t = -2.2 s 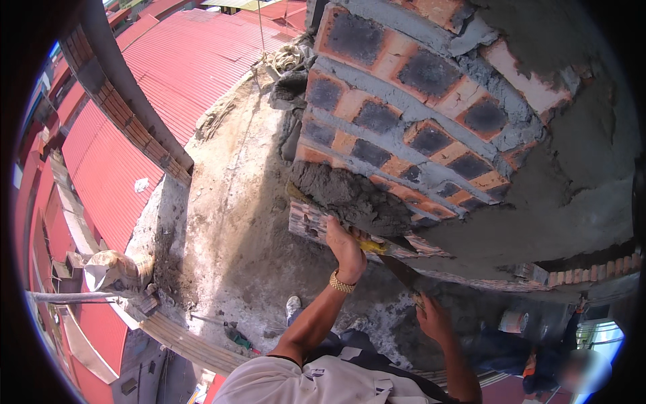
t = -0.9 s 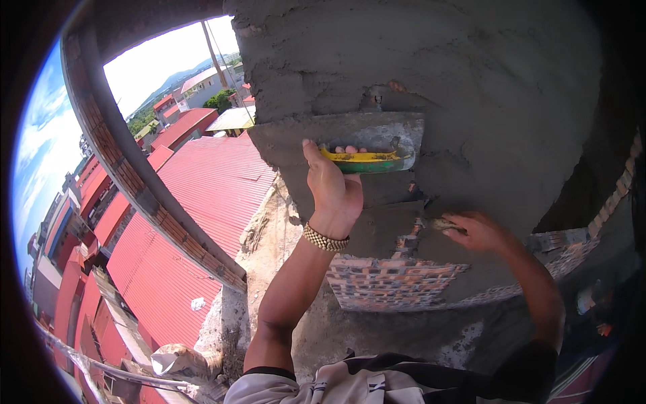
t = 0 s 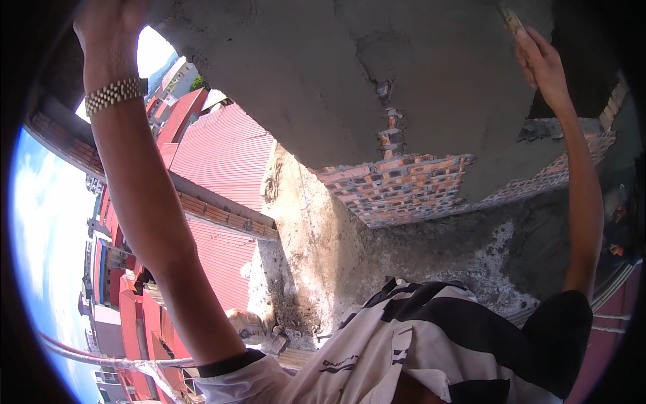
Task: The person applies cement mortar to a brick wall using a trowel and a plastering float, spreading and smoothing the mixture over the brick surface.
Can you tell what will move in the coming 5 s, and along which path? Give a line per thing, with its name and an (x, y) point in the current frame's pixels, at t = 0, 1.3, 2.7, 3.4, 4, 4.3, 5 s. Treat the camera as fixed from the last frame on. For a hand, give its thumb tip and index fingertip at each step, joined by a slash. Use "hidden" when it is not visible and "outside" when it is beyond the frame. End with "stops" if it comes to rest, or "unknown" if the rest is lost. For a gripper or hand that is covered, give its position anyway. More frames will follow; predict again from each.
plastering float with yellow-green handle: hidden (429, 365) (431, 249) (506, 255) (505, 263) (508, 257) (482, 233)
pointed steel trowel with wooden handle: (508, 16) (463, 345) (450, 235) (534, 262) (517, 277) (518, 285) (496, 234)
right hand: (522, 38)/(507, 34) (480, 361)/(467, 363) (456, 245)/(458, 247) (533, 277)/(535, 276) (513, 289)/(513, 293) (513, 289)/(509, 295) (502, 245)/(508, 244)

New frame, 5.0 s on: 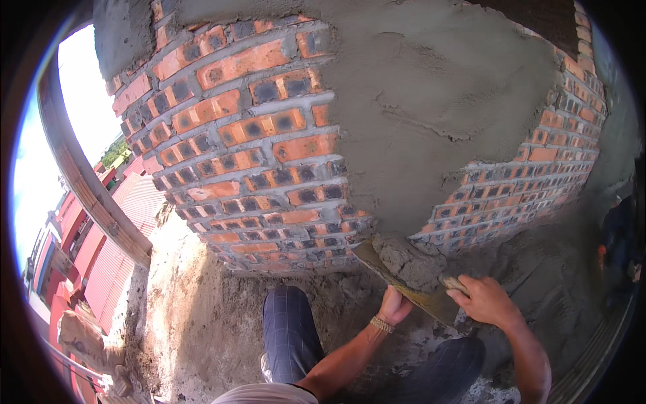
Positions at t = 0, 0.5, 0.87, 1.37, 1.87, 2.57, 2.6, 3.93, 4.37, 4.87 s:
plastering float with yellow-green handle: (406, 284) (301, 186) (292, 135) (292, 45) outside (460, 334) (469, 333) (348, 299) (333, 245) (368, 156)
pointed steel trowel with wooden handle: (432, 271) (438, 121) (464, 217) (462, 229) (498, 217) (541, 370) (543, 370) (371, 279) (501, 346) (495, 344)
left hand: (397, 270)/(414, 265) (275, 183)/(292, 180) (259, 134)/(280, 137) (256, 24)/(269, 30) outside (468, 315)/(463, 328) (473, 317)/(468, 330) (347, 289)/(356, 283) (318, 245)/(328, 245) (346, 150)/(367, 157)
right hand: (452, 292)/(466, 291) (476, 174)/(485, 182) (486, 258)/(492, 260) (483, 263)/(487, 264) (508, 253)/(505, 262) (534, 375)/(534, 381) (531, 378)/(532, 383) (408, 293)/(411, 280) (505, 377)/(507, 382) (494, 374)/(494, 382)

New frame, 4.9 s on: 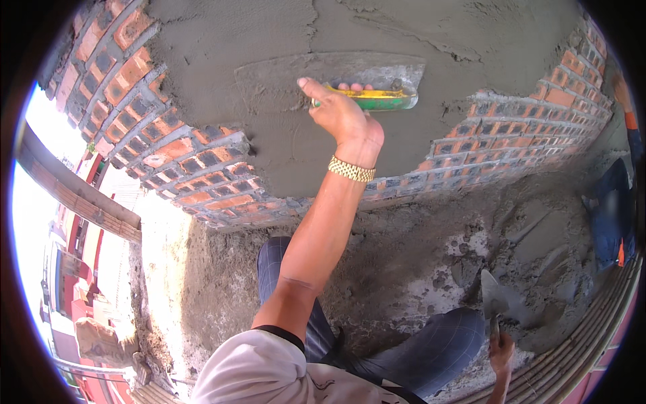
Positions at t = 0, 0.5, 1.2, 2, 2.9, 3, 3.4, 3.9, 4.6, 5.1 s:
plastering float with yellow-green handle: (333, 83) (474, 270) (431, 288) (264, 215) (430, 94) (494, 155) (449, 267) (463, 275) (343, 246) (228, 225)
pointed steel trowel with wooden handle: (497, 301) (480, 298) (457, 294) (427, 205) (494, 283) (513, 297) (567, 293) (493, 294) (336, 231) (294, 184)
left hand: (301, 79)/(333, 85) (480, 245)/(475, 261) (431, 283)/(442, 289) (245, 218)/(255, 214) (436, 97)/(429, 108) (491, 156)/(482, 160) (454, 247)/(450, 261) (466, 261)/(462, 274) (324, 236)/(346, 228) (209, 224)/(218, 218)
right hand: (495, 336)/(494, 343) (535, 353)/(541, 347) (457, 316)/(459, 316) (449, 244)/(446, 242) (497, 312)/(490, 319) (507, 324)/(501, 328) (558, 308)/(555, 318) (490, 306)/(488, 315) (357, 251)/(370, 247) (317, 222)/(334, 229)

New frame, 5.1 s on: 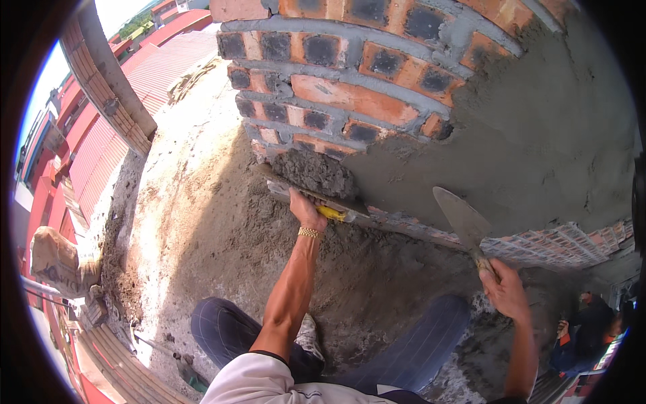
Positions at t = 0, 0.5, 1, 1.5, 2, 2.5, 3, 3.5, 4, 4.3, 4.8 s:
plastering float with yellow-green handle: (318, 200) (344, 162) (429, 123) (544, 222) (484, 367) outside (488, 385) (469, 389) (476, 362) (512, 290) (473, 162)
pointed steel trowel with wooden handle: (465, 224) (509, 302) (508, 290) (520, 324) (492, 359) (504, 283) (501, 323) (493, 331) (507, 343) (568, 290) (298, 161)
left hand: (294, 187)/(307, 185) (313, 156)/(329, 166) (406, 100)/(412, 115) (544, 238)/(530, 219) (485, 369)/(478, 367) (500, 291)/(488, 283) (496, 330)/(489, 320) (490, 328)/(483, 317) (500, 349)/(495, 336) (551, 297)/(545, 275) (292, 219)/(275, 210)
right hand: (481, 272)/(484, 281) (508, 328)/(505, 337) (505, 317)/(500, 323) (505, 348)/(497, 347) (472, 372)/(465, 370) outside (487, 377)/(481, 382) (462, 394)/(466, 392) (480, 349)/(484, 344) (509, 301)/(518, 292) (473, 193)/(487, 171)

